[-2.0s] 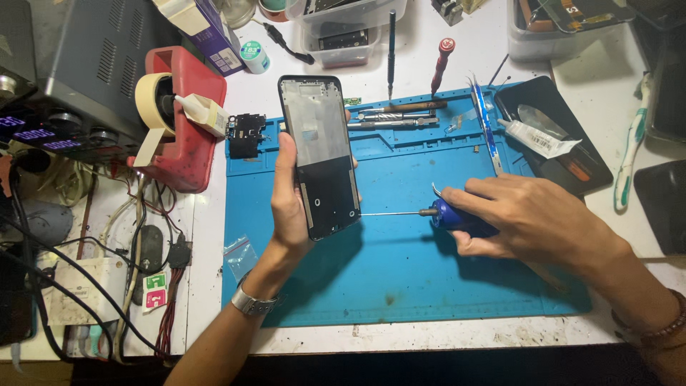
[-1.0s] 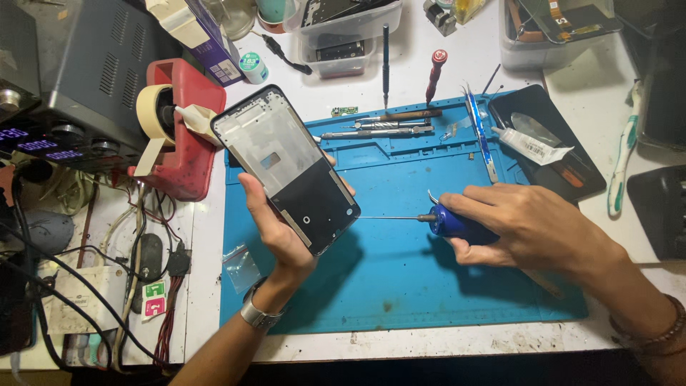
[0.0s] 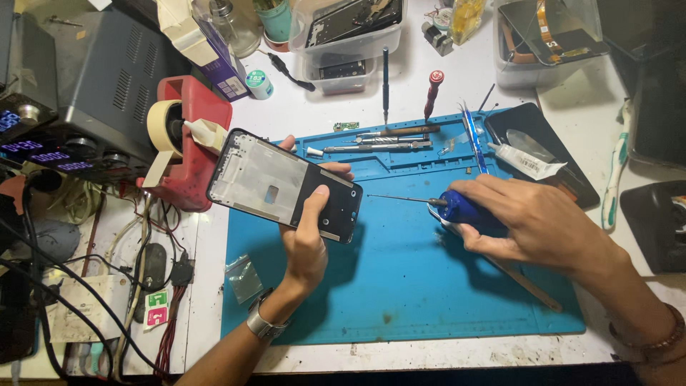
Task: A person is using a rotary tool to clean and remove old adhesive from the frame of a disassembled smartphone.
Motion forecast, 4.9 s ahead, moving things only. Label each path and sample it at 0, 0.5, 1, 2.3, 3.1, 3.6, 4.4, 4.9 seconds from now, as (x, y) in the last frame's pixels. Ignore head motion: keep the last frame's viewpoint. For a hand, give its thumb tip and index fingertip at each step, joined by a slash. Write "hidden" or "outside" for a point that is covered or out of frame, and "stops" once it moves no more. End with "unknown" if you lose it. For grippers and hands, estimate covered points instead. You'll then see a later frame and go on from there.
silver and black phone frame: (285, 186) (284, 190) (284, 191) (283, 192) (280, 192) (268, 195) stops
blue rotary tool: (472, 212) (467, 218) (467, 222) (467, 222) (463, 226) (465, 214) (461, 228) (462, 227)
left hand: (320, 191)/(292, 150) (320, 196)/(295, 154) (321, 197)/(296, 157) (320, 197)/(294, 160) (317, 196)/(290, 160) (305, 195)/(277, 159) (317, 196)/(288, 159) (310, 194)/(275, 157)
right hand: (463, 232)/(456, 195) (455, 243)/(451, 206) (453, 248)/(449, 210) (456, 246)/(451, 210) (452, 251)/(448, 212) (457, 237)/(452, 199) (448, 252)/(444, 212) (454, 250)/(447, 210)

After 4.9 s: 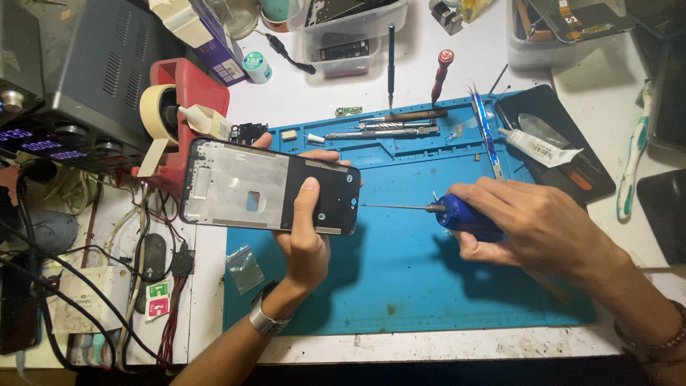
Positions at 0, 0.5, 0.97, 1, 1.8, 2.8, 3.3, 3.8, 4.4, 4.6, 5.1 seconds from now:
silver and black phone frame: (271, 187) (273, 197) (274, 199) (274, 199) (257, 214) (251, 227) (254, 228) (251, 226) (262, 212) (323, 178) (361, 200)
blue rotary tool: (471, 218) (463, 225) (463, 226) (463, 227) (453, 239) (461, 224) (459, 229) (462, 224) (464, 228) (494, 193) (511, 175)
left hand: (310, 185)/(273, 145) (314, 186)/(276, 152) (318, 189)/(311, 166) (320, 190)/(327, 172) (299, 192)/(254, 160) (296, 198)/(265, 179) (298, 198)/(269, 179) (295, 196)/(260, 178) (306, 195)/(286, 169) (355, 198)/(366, 163) (337, 167)/(404, 186)
right hand: (461, 241)/(454, 200) (451, 257)/(444, 209) (451, 258)/(444, 210) (451, 256)/(444, 209) (442, 265)/(435, 222) (449, 250)/(446, 207) (447, 253)/(442, 210) (451, 253)/(448, 208) (456, 255)/(445, 208) (477, 228)/(474, 178) (491, 203)/(497, 158)

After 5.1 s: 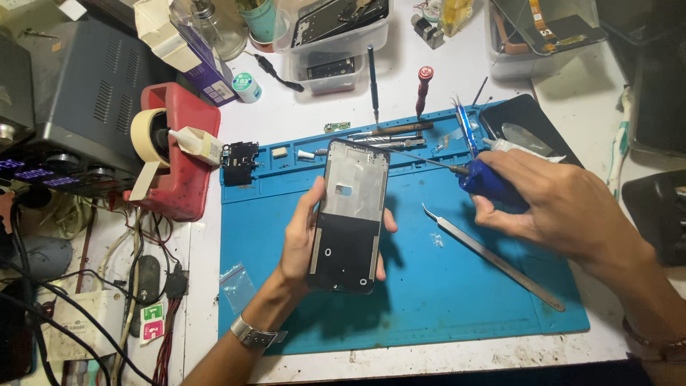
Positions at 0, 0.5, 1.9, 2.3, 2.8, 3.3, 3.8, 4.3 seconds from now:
silver and black phone frame: (348, 216) (347, 217) (396, 192) (349, 200) (324, 193) stops
blue rotary tool: (494, 184) (495, 190) (502, 212) (462, 227) (463, 229) (461, 231) (461, 232) (463, 237)
left hand: (323, 185)/(390, 200) (321, 184)/(389, 199) (404, 262)/(387, 184) (339, 200)/(363, 181) (297, 183)/(355, 190) (301, 188)/(348, 177) (299, 187)/(352, 181) (293, 185)/(350, 180)
right hand: (476, 213)/(480, 169) (477, 218)/(479, 169) (464, 197)/(460, 178) (436, 259)/(434, 236) (452, 259)/(439, 217) (452, 262)/(436, 213) (452, 260)/(439, 216) (455, 266)/(440, 224)

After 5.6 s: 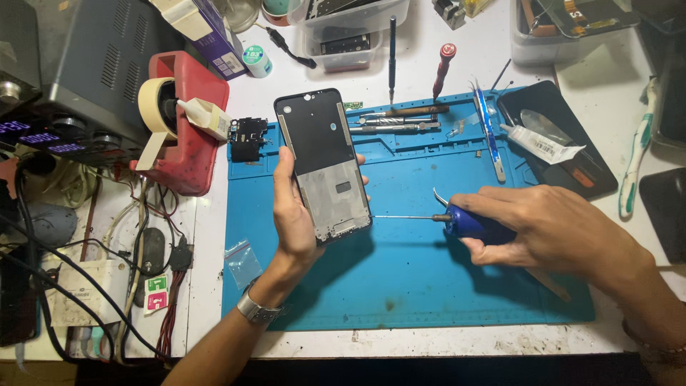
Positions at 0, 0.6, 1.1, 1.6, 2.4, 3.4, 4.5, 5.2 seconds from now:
silver and black phone frame: (324, 166) (301, 163) (301, 167) (357, 177) (588, 11) outside stops
blue rotary tool: (479, 226) (473, 233) (467, 238) (507, 174) (479, 203) (492, 203) (507, 247) (516, 249)
left hand: (283, 153)/(345, 147) (256, 172)/(329, 147) (255, 177)/(323, 148) (361, 187)/(363, 146) (571, 36)/(562, 4) (560, 165)/(577, 125) (395, 252)/(388, 251) (391, 257)/(386, 256)
right hand: (469, 255)/(453, 214) (461, 264)/(447, 211) (456, 273)/(441, 218) (485, 198)/(496, 147) (464, 223)/(471, 197) (481, 226)/(476, 190) (485, 276)/(489, 267) (498, 279)/(484, 270)

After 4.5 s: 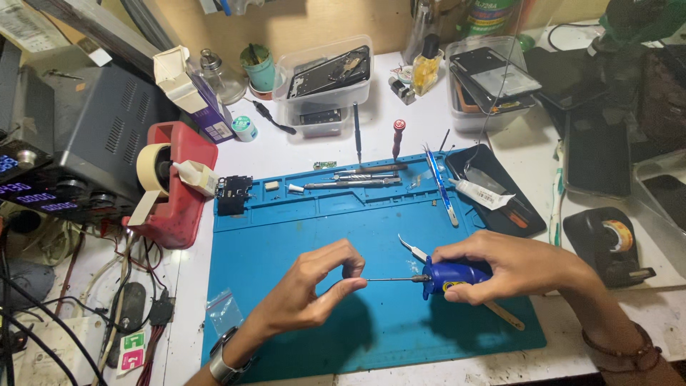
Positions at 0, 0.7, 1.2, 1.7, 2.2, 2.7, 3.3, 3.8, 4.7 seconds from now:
blue rotary tool: (459, 278) (464, 278) (473, 262) (459, 275) (499, 236) (469, 255) (514, 161) (410, 102) (410, 126)
left hand: (365, 285)/(359, 286) (362, 290)/(358, 289) (362, 287)/(352, 253) (364, 281)/(357, 281) (332, 246)/(332, 249) (294, 216)/(295, 212) (288, 220)/(292, 217) (290, 216)/(295, 206) (285, 224)/(293, 211)
right hand: (443, 304)/(448, 298) (452, 305)/(443, 300) (463, 282)/(454, 283) (446, 297)/(443, 298) (486, 259)/(486, 263) (454, 277)/(446, 271) (492, 181)/(508, 146) (390, 99)/(415, 95) (367, 67)/(372, 92)

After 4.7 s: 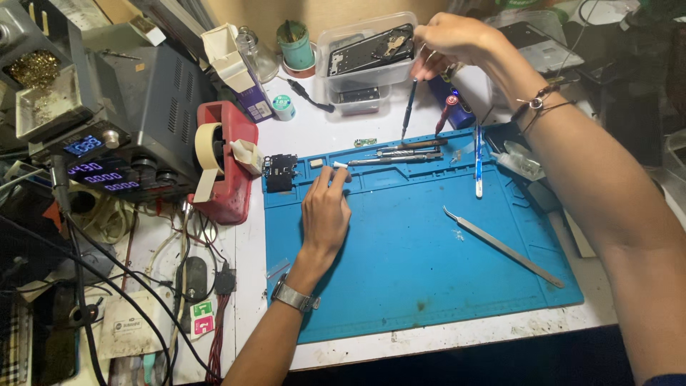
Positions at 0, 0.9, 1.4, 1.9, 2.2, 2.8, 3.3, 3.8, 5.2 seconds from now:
clear plastic container: (368, 54) (390, 149) (411, 255) (390, 222) stops
black perforated phone frame: (371, 51) (392, 153) (413, 254) (388, 223) (388, 223) (388, 223) (388, 223) (388, 223) (474, 160)
small black motherboard cover: (392, 44) (439, 113) (427, 224) (391, 193) (390, 196) (391, 194) (394, 192) (389, 192) (388, 202)
curved silver tweezers: (503, 248) (503, 248) (503, 248) (503, 248) (508, 250) (502, 226) (494, 217) hidden (510, 229)
left hand: (337, 197)/(347, 184) (347, 193)/(347, 183) (319, 152)/(330, 147) (295, 163)/(301, 131) (392, 191)/(379, 181) (409, 204)/(386, 178) (413, 200)/(387, 169) (411, 196)/(381, 165) (401, 222)/(390, 189)
right hand: (416, 42)/(420, 67) (468, 103)/(465, 135) (438, 205)/(457, 223) (438, 165)/(421, 158) (468, 234)/(480, 237) (468, 191)/(465, 176) (451, 179)/(448, 173) (422, 195)/(411, 190) (507, 126)/(485, 134)

